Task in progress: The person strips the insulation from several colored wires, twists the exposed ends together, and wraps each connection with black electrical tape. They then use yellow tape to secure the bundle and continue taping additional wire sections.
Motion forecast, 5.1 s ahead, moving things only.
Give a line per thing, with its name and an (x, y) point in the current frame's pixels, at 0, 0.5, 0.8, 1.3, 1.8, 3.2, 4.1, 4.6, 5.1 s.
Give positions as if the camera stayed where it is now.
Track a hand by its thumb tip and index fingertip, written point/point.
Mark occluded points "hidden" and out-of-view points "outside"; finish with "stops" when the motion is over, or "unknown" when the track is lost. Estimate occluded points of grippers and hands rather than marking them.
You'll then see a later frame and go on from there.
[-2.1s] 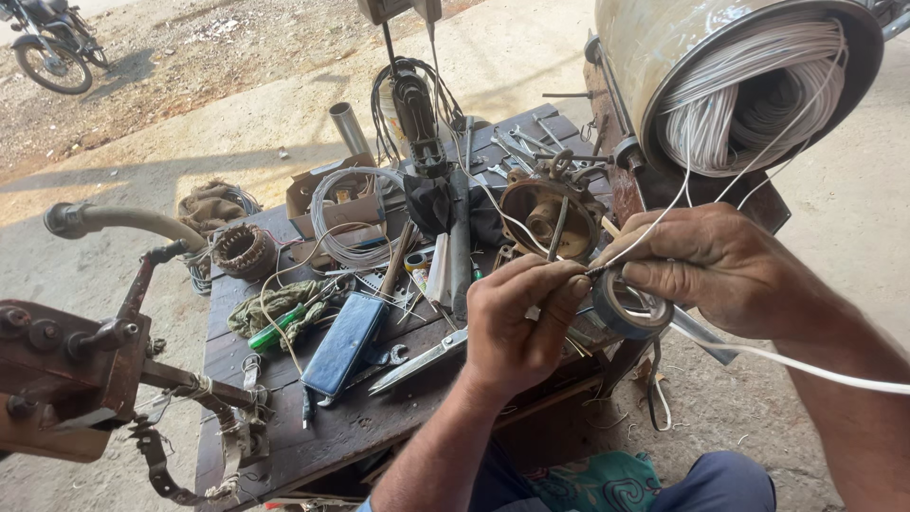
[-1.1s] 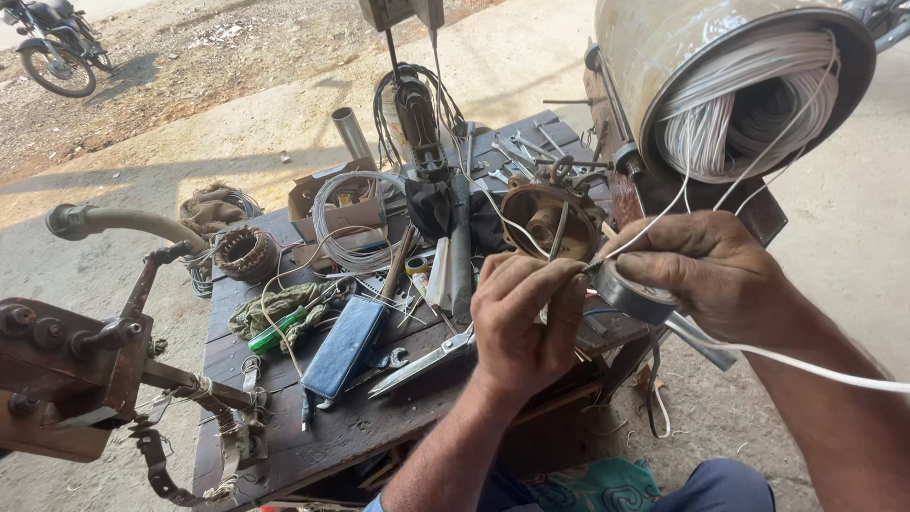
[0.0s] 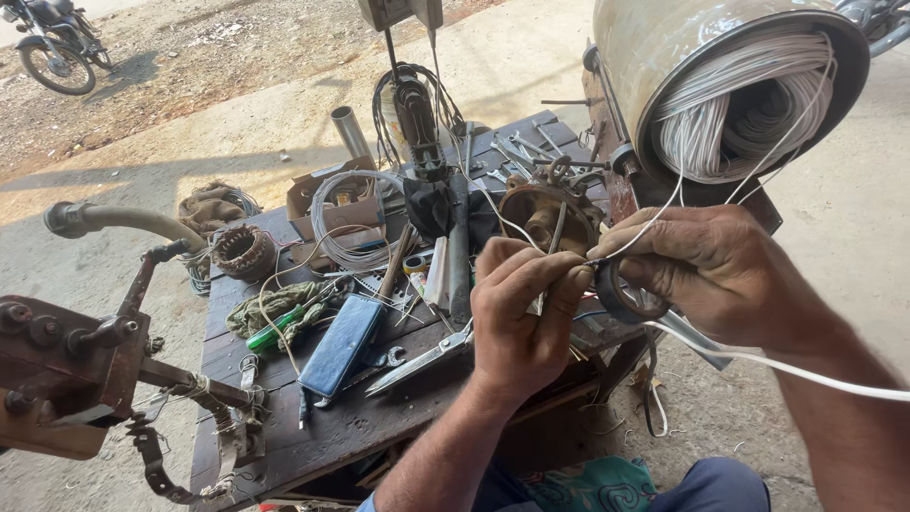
black electrical tape roll: (630, 290) (578, 243) (619, 276) (643, 278) (618, 256) (653, 287) (622, 241) (653, 228) (656, 315)
bundle of spliced colored wires: (586, 263) (597, 285) (593, 269) (594, 262) (603, 272) (602, 262) (589, 277) (596, 295) (588, 275)
left hand: (589, 269)/(584, 260) (600, 293)/(589, 302) (598, 290)/(600, 281) (594, 273)/(591, 254) (602, 287)/(604, 274) (595, 271)/(591, 254) (602, 291)/(584, 252) (690, 326)/(591, 210) (640, 308)/(607, 218)
right hand: (634, 266)/(609, 256) (606, 267)/(610, 225) (618, 260)/(578, 264) (672, 243)/(619, 237) (626, 249)/(586, 239) (653, 253)/(625, 246) (665, 277)/(625, 233) (658, 248)/(659, 226) (672, 287)/(647, 277)

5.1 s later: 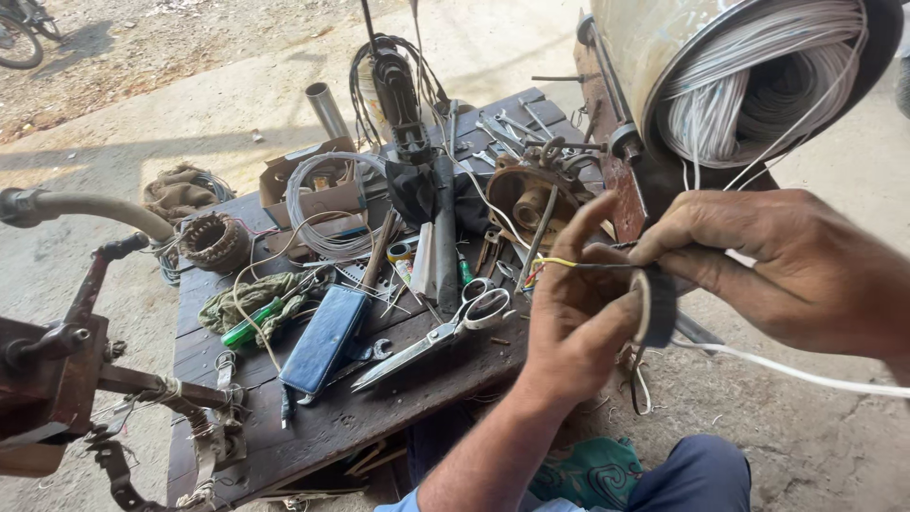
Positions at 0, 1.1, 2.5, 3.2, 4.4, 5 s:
black electrical tape roll: (654, 306) (616, 281) (666, 298) (628, 236) (639, 261) (627, 326)
bundle of spliced colored wires: (583, 265) (569, 253) (607, 271) (598, 280) (616, 286) (598, 286)
left hand: (638, 299)/(603, 205) (596, 275)/(564, 202) (654, 291)/(648, 251) (659, 352)/(583, 201) (652, 345)/(612, 213) (629, 309)/(642, 325)
right hand: (670, 276)/(644, 266) (661, 293)/(639, 251) (672, 277)/(686, 243) (652, 270)/(690, 256) (661, 277)/(695, 262) (682, 315)/(650, 276)

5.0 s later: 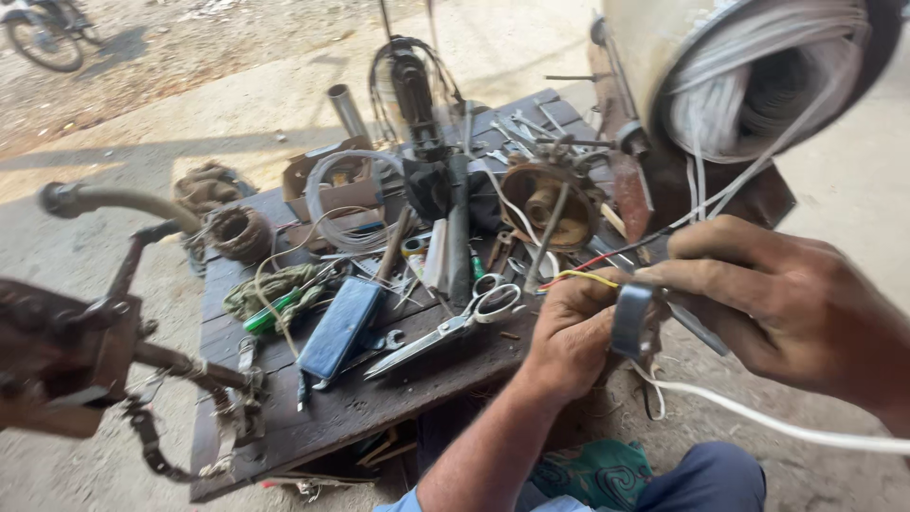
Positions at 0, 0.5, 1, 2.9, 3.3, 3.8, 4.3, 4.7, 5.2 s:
black electrical tape roll: (633, 320) (667, 312) (698, 304) (674, 307) (643, 308) (645, 236) (646, 325) (620, 306) (569, 229)
bundle of spliced colored wires: (604, 280) (655, 253) (652, 261) (645, 262) (617, 264) (613, 269) (613, 289) (601, 268) (601, 271)
left hand: (635, 303)/(648, 320) (688, 305)/(659, 217) (665, 302)/(669, 302) (650, 307)/(657, 283) (611, 280)/(636, 308) (571, 338)/(594, 215) (625, 331)/(636, 284) (612, 331)/(608, 301) (544, 257)/(513, 211)

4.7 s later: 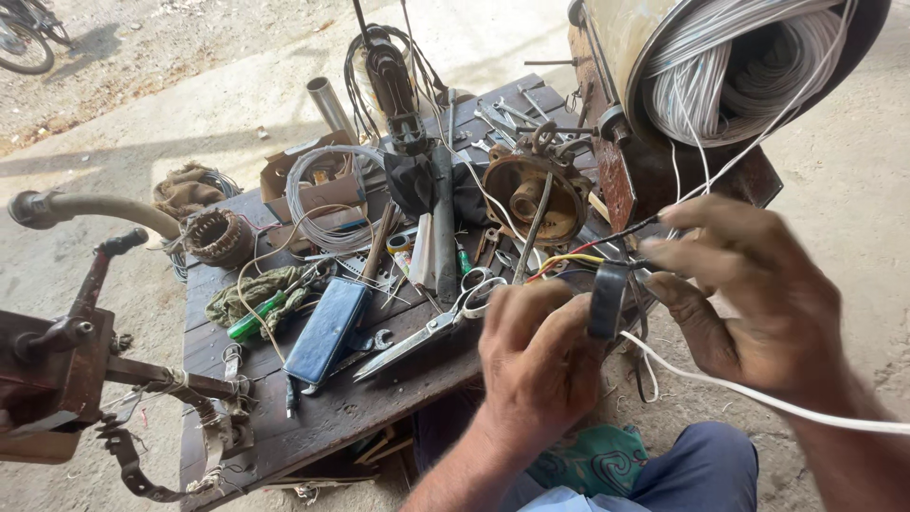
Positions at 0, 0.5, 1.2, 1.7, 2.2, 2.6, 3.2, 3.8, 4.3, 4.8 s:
black electrical tape roll: (609, 299) (558, 222) (623, 324) (629, 340) (611, 346) (602, 349) hidden hidden hidden (588, 275)
yellow tape roll: (400, 243) (400, 243) (400, 243) (400, 243) (400, 243) (400, 243) (406, 249) (411, 254) (427, 233) (517, 369)
bundle of spliced colored wires: (589, 259) (593, 264) (620, 288) (618, 289) (580, 236) (572, 258) (603, 273) stops
left hand: (601, 324)/(596, 294) (529, 252)/(496, 206) (598, 298)/(593, 275) (595, 307)/(627, 272) (557, 232)/(567, 229) (564, 269)/(557, 254) (438, 248)/(438, 228) (411, 249)/(408, 233) (430, 244)/(429, 239) (499, 386)/(509, 359)
right hand: (652, 284)/(665, 252) (632, 287)/(643, 291) (621, 310)/(594, 276) (625, 315)/(598, 317) (569, 401)/(554, 389) (591, 339)/(588, 332) (596, 263)/(601, 258) (504, 375)/(503, 357) (524, 386)/(514, 369) (534, 380)/(515, 350)

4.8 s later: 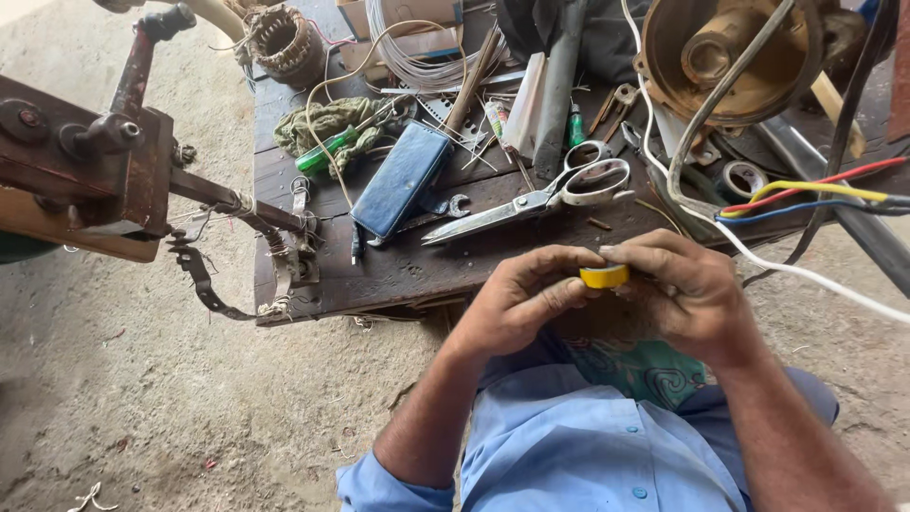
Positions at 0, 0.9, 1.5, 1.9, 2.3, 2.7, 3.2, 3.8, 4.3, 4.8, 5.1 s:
yellow tape roll: (604, 274) (594, 273) (589, 234) (555, 237) (554, 229) (544, 203) (508, 187) (511, 185) (526, 187) (531, 198) (532, 202)
large metal scissors: (529, 203) (529, 203) (529, 203) (529, 203) (529, 203) (529, 203) (539, 211) (585, 258) (572, 284) (579, 322) (570, 298)
strip of yellow tape: hidden hidden (543, 256) (536, 249) (537, 234) (539, 222) (494, 226) (494, 231) (499, 227) stops
left hand: (578, 287)/(597, 260) (593, 308)/(562, 292) (507, 268)/(500, 264) (541, 274)/(534, 239) (548, 254)/(538, 228) (540, 240)/(540, 240) (498, 209)/(505, 218) (496, 198)/(499, 202) (504, 194)/(513, 200) (518, 200)/(519, 210) (516, 211)/(515, 219)
right hand: (619, 289)/(608, 253) (633, 300)/(604, 276) (578, 269)/(597, 238) (582, 239)/(564, 220) (583, 224)/(559, 211) (577, 200)/(558, 169) (605, 191)/(567, 170) (642, 297)/(646, 246) (660, 338)/(634, 324) (624, 354)/(588, 379) (594, 335)/(587, 360)

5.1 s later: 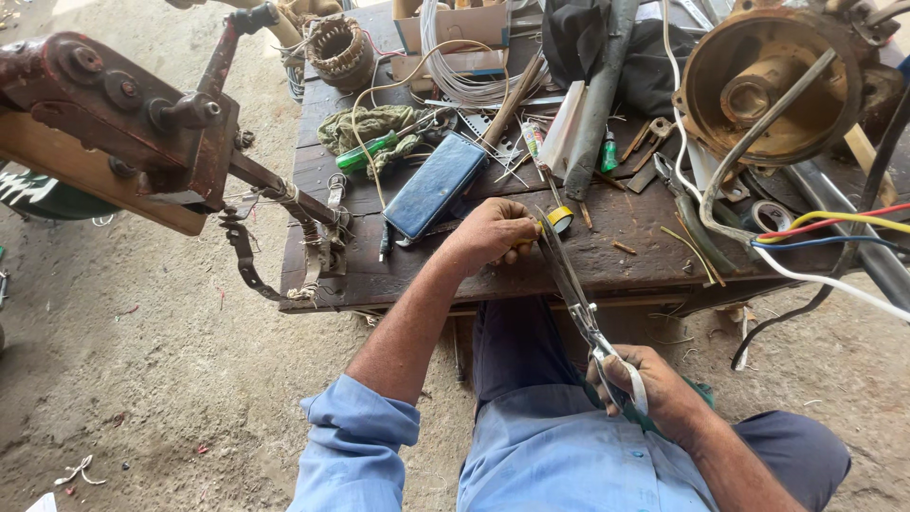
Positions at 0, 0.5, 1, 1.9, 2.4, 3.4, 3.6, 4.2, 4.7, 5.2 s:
yellow tape roll: (559, 219) (545, 204) stops
large metal scissors: (584, 319) (612, 293) (637, 183) (627, 180) stops
strip of yellow tape: (526, 239) (515, 234) (584, 266) (667, 363) (665, 390) (672, 403) (671, 404) (672, 401) (669, 390) (657, 383)
left hand: (539, 228)/(537, 236) (521, 217)/(523, 218) (570, 257)/(570, 251) (639, 350)/(651, 347) (657, 388)/(660, 396) (665, 405)/(669, 412) (664, 405)/(668, 412) (663, 405)/(668, 410) (647, 402)/(644, 401) (653, 390)/(644, 385)
right hand: (605, 358)/(595, 383) (606, 339)/(613, 349) (624, 246)/(633, 226) (683, 370)/(687, 357) (682, 396)/(673, 381) (688, 407)/(686, 398) (689, 408)/(684, 396) (689, 413)/(689, 402) (664, 401)/(678, 384) (663, 402)/(663, 387)

